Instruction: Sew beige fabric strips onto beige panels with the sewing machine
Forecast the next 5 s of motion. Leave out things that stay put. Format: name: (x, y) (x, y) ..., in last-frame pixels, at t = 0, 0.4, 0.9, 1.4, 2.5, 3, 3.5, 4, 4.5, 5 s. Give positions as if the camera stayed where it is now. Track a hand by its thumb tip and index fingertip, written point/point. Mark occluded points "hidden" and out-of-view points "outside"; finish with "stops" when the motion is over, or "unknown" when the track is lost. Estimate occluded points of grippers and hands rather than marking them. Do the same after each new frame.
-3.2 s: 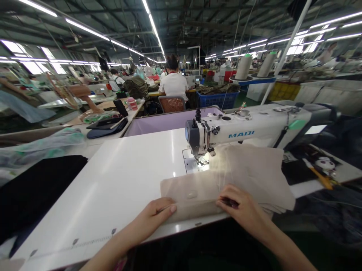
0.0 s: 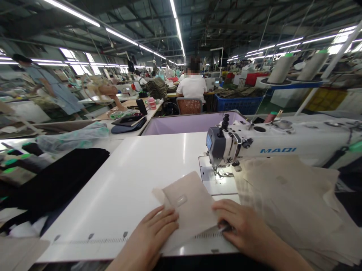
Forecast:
beige fabric piece: (187, 207) (202, 216) (207, 196) (200, 203) (202, 207) (202, 206) (202, 206) (199, 204) stops
small dark thread snips: (224, 225) (246, 248) (240, 203) (233, 210) (236, 209) stops
left hand: (161, 240)/(183, 227) (177, 243)/(192, 237) (180, 191)/(183, 196) (174, 198)/(170, 186) (173, 200)/(180, 201) (173, 201)/(179, 199) (172, 199)/(179, 200) (176, 195)/(177, 198) stops
right hand: (230, 230)/(219, 230) (248, 254)/(239, 248) (226, 195)/(233, 183) (223, 207)/(219, 204) (223, 206)/(224, 209) unknown

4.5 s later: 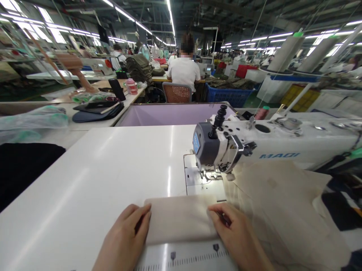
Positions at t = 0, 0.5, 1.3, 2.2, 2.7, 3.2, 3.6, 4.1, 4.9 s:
beige fabric piece: (179, 219) (180, 219) (180, 219) (193, 182) (194, 181) (193, 179) (190, 173) (187, 162) (184, 161)
small dark thread snips: (224, 218) (224, 219) (221, 215) (206, 206) (207, 206) (207, 203) (207, 206) (206, 197) (208, 196)
left hand: (150, 212)/(153, 210) (149, 211)/(153, 212) (149, 213)/(154, 205) (195, 171)/(194, 160) (196, 171)/(198, 159) unknown
right hand: (211, 212)/(207, 216) (211, 214)/(207, 219) (211, 210)/(207, 216) (208, 206)/(202, 198) (208, 205)/(201, 200) (208, 203)/(203, 201) (210, 206)/(201, 196) (210, 197)/(200, 190) (210, 199)/(200, 190)

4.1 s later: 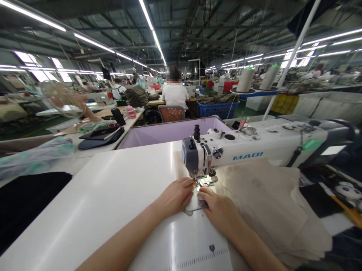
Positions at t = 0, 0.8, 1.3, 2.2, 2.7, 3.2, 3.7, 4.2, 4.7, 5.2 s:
beige fabric piece: (182, 173) (180, 172) (171, 206) (170, 183) (168, 183) (169, 230) (182, 207) (167, 209) (167, 200) (167, 200)
small dark thread snips: (203, 203) (204, 202) (207, 220) (201, 195) (203, 211) (208, 210) (207, 230) (207, 230) (205, 219) (205, 218)
left hand: (194, 193)/(198, 193) (191, 193)/(197, 185) (200, 221)/(204, 214) (195, 195)/(198, 193) (193, 193)/(196, 187) (183, 205)/(187, 209) (163, 201)/(163, 203) (199, 212)/(202, 197) (199, 201)/(201, 191) (199, 202)/(201, 190)
right hand: (206, 203)/(196, 198) (206, 204)/(197, 198) (211, 221)/(199, 211) (205, 198)/(200, 195) (206, 211)/(200, 208) (209, 208)/(203, 204) (203, 228)/(199, 216) (207, 228)/(200, 221) (206, 217)/(199, 210) (207, 216)/(199, 209)

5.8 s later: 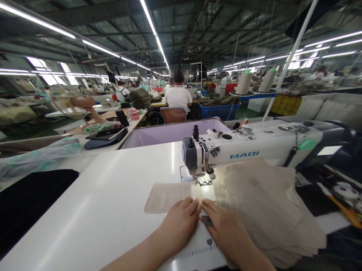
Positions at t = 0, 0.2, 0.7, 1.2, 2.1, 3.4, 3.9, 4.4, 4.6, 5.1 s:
beige fabric piece: (173, 196) (172, 193) (170, 177) (179, 186) (193, 209) (176, 153) stops
beige fabric piece: hidden hidden hidden hidden (253, 196) (212, 222) (187, 250) (188, 237) (186, 240) (182, 220)
small dark thread snips: (206, 220) (205, 216) (201, 198) (203, 208) (201, 198) hidden (218, 236) (223, 244) (221, 249) (222, 218)
left hand: (198, 216)/(202, 209) (198, 214)/(202, 208) (194, 189)/(195, 191) (193, 199)/(196, 199) (196, 197)/(199, 198) (180, 226)/(199, 223) outside outside/(169, 219) outside/(166, 224) (158, 223)/(160, 225)
right hand: (208, 219)/(198, 208) (207, 215)/(198, 206) (203, 199)/(196, 195) (206, 208)/(197, 199) (204, 199)/(196, 195) (217, 259)/(209, 262) (213, 240)/(212, 245) (222, 242)/(206, 238) (219, 244)/(207, 250) (207, 220)/(208, 204)

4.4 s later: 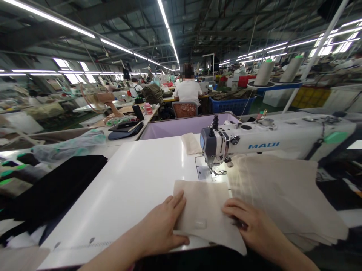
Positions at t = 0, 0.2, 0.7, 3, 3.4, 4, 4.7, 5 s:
beige fabric piece: (206, 213) (205, 215) (201, 199) (196, 208) (197, 207) (201, 204) (202, 204) (200, 186)
small dark thread snips: (239, 222) (237, 225) (237, 201) hidden hidden (230, 204) (224, 206) (220, 200)
left hand: (183, 242)/(187, 199) (179, 239)/(185, 202) (179, 200)/(180, 203) (166, 205)/(166, 193) (166, 205)/(171, 194) (171, 208)/(183, 195) (182, 207)/(184, 198) (194, 182)/(191, 172)
right hand: (237, 221)/(222, 216) (234, 221)/(224, 225) (223, 201)/(223, 189) unknown

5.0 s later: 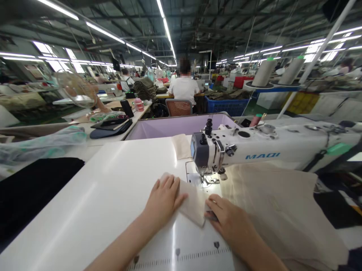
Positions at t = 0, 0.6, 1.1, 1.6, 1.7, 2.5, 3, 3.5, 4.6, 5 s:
beige fabric piece: (189, 199) (195, 184) (195, 184) (193, 182) (193, 179) (189, 166) (187, 164) (176, 205) (177, 200) (177, 198)
small dark thread snips: (211, 215) (208, 210) (208, 207) (208, 208) (207, 206) (208, 203) (208, 203) (211, 204) (208, 205) (207, 203)
left hand: (182, 193)/(181, 181) (196, 174)/(198, 168) (195, 173)/(197, 168) (203, 204)/(207, 204) (202, 203)/(207, 203) (198, 186)/(204, 182) (196, 185)/(202, 178) (198, 200)/(202, 199) (201, 199)/(209, 189) (200, 196)/(207, 188)
right hand: (211, 213)/(206, 208) (207, 208)/(203, 198) (207, 206)/(204, 202) (210, 208)/(204, 198) (211, 206)/(203, 197) (211, 204)/(205, 199) (212, 204)/(206, 201) (213, 205)/(206, 198) (208, 204)/(204, 201) (206, 201)/(203, 200)

